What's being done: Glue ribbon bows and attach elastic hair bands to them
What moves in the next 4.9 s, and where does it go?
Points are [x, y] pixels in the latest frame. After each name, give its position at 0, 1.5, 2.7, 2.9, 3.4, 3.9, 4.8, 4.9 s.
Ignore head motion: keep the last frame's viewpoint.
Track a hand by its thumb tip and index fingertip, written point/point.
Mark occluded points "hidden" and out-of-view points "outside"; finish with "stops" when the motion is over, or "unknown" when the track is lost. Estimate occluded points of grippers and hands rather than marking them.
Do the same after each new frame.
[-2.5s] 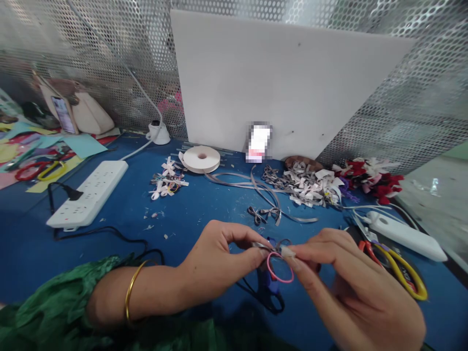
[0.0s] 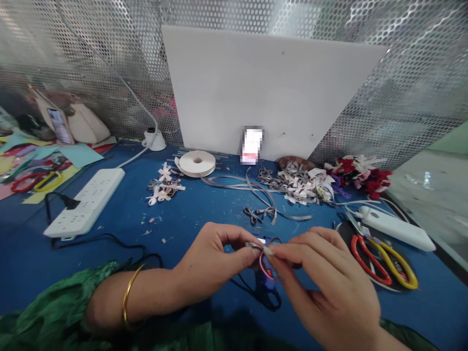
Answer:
pink elastic hair band with grey ribbon bow: [265, 258] [263, 239] [269, 264] [269, 265] [264, 269] [264, 272] [269, 272] [269, 273]
left hand: [265, 251]/[270, 258] [256, 233]/[261, 235] [263, 263]/[269, 257] [265, 265]/[270, 259] [264, 266]/[264, 266] [264, 267]/[264, 270] [268, 264]/[268, 269] [269, 269]/[268, 269]
right hand: [276, 252]/[273, 259] [307, 218]/[306, 219] [272, 256]/[270, 256] [272, 256]/[272, 259] [269, 261]/[268, 265] [267, 262]/[267, 268] [271, 259]/[269, 266] [271, 259]/[269, 266]

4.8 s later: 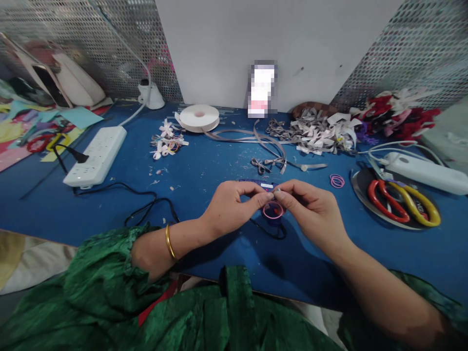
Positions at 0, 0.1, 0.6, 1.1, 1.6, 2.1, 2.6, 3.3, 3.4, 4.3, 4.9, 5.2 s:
pink elastic hair band with grey ribbon bow: [273, 205] [273, 206] [271, 204] [270, 204] [272, 204] [270, 201] [271, 206] [269, 200] [269, 200] [263, 186] [252, 175] [246, 171]
left hand: [273, 196]/[272, 203] [274, 201]/[273, 203] [269, 200]/[270, 204] [271, 202]/[270, 203] [268, 188]/[271, 200] [270, 197]/[268, 201] [267, 202]/[268, 208] [268, 196]/[267, 198] [267, 196]/[267, 199] [266, 182]/[264, 187] [257, 171]/[254, 176] [251, 166]/[249, 170]
right hand: [276, 192]/[273, 201] [275, 193]/[273, 201] [274, 193]/[272, 201] [274, 192]/[273, 201] [275, 191]/[274, 199] [299, 175]/[279, 190] [273, 193]/[272, 201] [275, 194]/[277, 203] [278, 191]/[278, 201] [270, 197]/[276, 213] [288, 190]/[294, 208] [324, 174]/[330, 192]

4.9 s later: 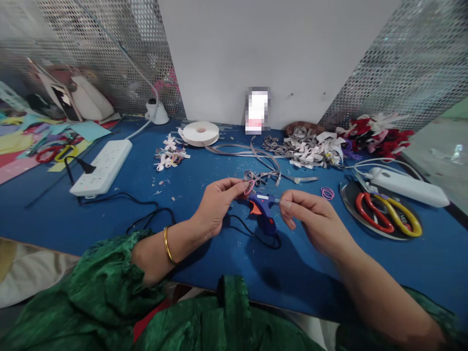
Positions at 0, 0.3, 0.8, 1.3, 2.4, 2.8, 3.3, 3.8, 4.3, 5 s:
pink elastic hair band with grey ribbon bow: [249, 187] [243, 183] [241, 177] [242, 172] [243, 176] [242, 178] [244, 181] [249, 189] [250, 198] [253, 200]
scissors with red and yellow handles: [374, 200] [374, 200] [374, 200] [365, 197] [379, 196] [309, 267] [277, 260] [274, 258] [276, 260] [278, 261]
left hand: [253, 183]/[251, 188] [248, 179]/[246, 183] [247, 176]/[244, 177] [248, 180]/[244, 178] [257, 187]/[250, 181] [250, 181]/[246, 182] [247, 186]/[241, 184] [251, 197]/[245, 196] [255, 206]/[253, 198] [257, 206]/[254, 200]
right hand: [281, 201]/[287, 218] [311, 187]/[317, 203] [343, 193]/[341, 190] [370, 204]/[380, 200] [371, 207]/[392, 190] [288, 260]/[296, 231] [263, 263]/[273, 236] [260, 259]/[271, 231] [260, 257]/[271, 231] [261, 261]/[272, 234]

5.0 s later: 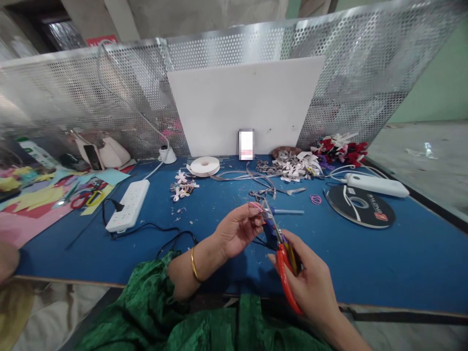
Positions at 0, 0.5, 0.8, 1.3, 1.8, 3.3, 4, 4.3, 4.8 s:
pink elastic hair band with grey ribbon bow: [257, 208] [257, 208] [257, 208] [255, 206] [260, 210] [263, 214] [264, 216] stops
scissors with red and yellow handles: [282, 247] [284, 249] [285, 251] [293, 254] [309, 257] [307, 263] [304, 261] [302, 260] [307, 263]
left hand: [261, 211]/[258, 208] [261, 211]/[258, 208] [262, 212]/[259, 209] [261, 208]/[258, 206] [265, 209]/[260, 206] [268, 214]/[263, 210] [272, 218]/[266, 212] stops
right hand: [273, 256]/[276, 234] [275, 257]/[277, 236] [274, 259]/[277, 236] [281, 260]/[284, 238] [300, 269]/[300, 240] [301, 273]/[299, 246] [297, 271]/[297, 244] [296, 270]/[297, 243] [305, 270]/[301, 246]

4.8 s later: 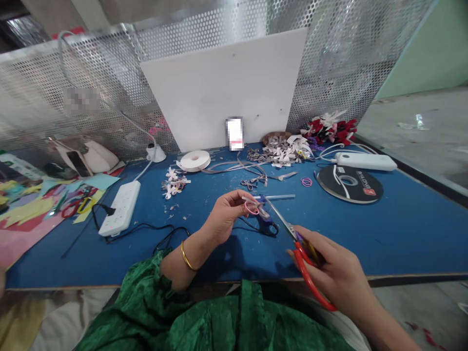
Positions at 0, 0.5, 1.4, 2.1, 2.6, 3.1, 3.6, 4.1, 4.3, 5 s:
pink elastic hair band with grey ribbon bow: [252, 206] [250, 202] [252, 204] [248, 199] [250, 199] [248, 198] [250, 198] [255, 197] stops
scissors with red and yellow handles: [299, 245] [355, 215] [364, 195] stops
left hand: [260, 208]/[254, 203] [256, 203]/[251, 200] [253, 201]/[248, 198] [252, 197]/[245, 191] [250, 195]/[246, 192] [251, 194]/[249, 199] [248, 199]/[249, 201] [242, 184]/[251, 196] [253, 196]/[252, 196] [252, 193]/[251, 194]
right hand: [294, 252]/[290, 230] [340, 219]/[351, 208] [295, 189]/[294, 185] [252, 197]/[251, 204] [250, 200]/[253, 208] [252, 199]/[257, 208] [254, 195]/[252, 196] [258, 189]/[257, 195] [259, 188]/[258, 194] [255, 191]/[256, 197]

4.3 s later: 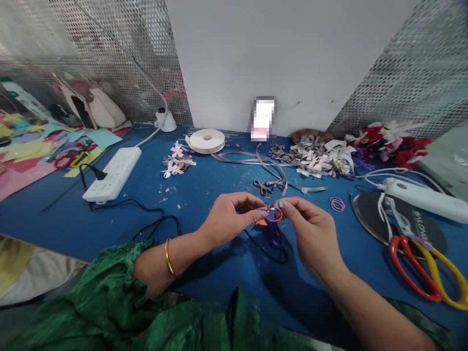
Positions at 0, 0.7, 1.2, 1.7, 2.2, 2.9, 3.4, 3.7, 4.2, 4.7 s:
pink elastic hair band with grey ribbon bow: [273, 212] [274, 212] [269, 217] [263, 220] [263, 225] [267, 217] [269, 219] [265, 222] stops
left hand: [270, 212]/[267, 210] [270, 208]/[266, 206] [273, 213]/[268, 214] [266, 216]/[265, 222] [271, 216]/[264, 216] [242, 181]/[237, 192] [274, 219]/[266, 217] [266, 219]/[264, 222] [266, 215]/[264, 222] [267, 214]/[265, 217]
right hand: [280, 202]/[275, 208] [274, 205]/[273, 212] [274, 205]/[272, 214] [268, 210]/[267, 220] [263, 213]/[266, 225] [272, 207]/[272, 217] [272, 207]/[271, 217] [266, 209]/[268, 222] [267, 209]/[268, 221] [269, 207]/[270, 221]

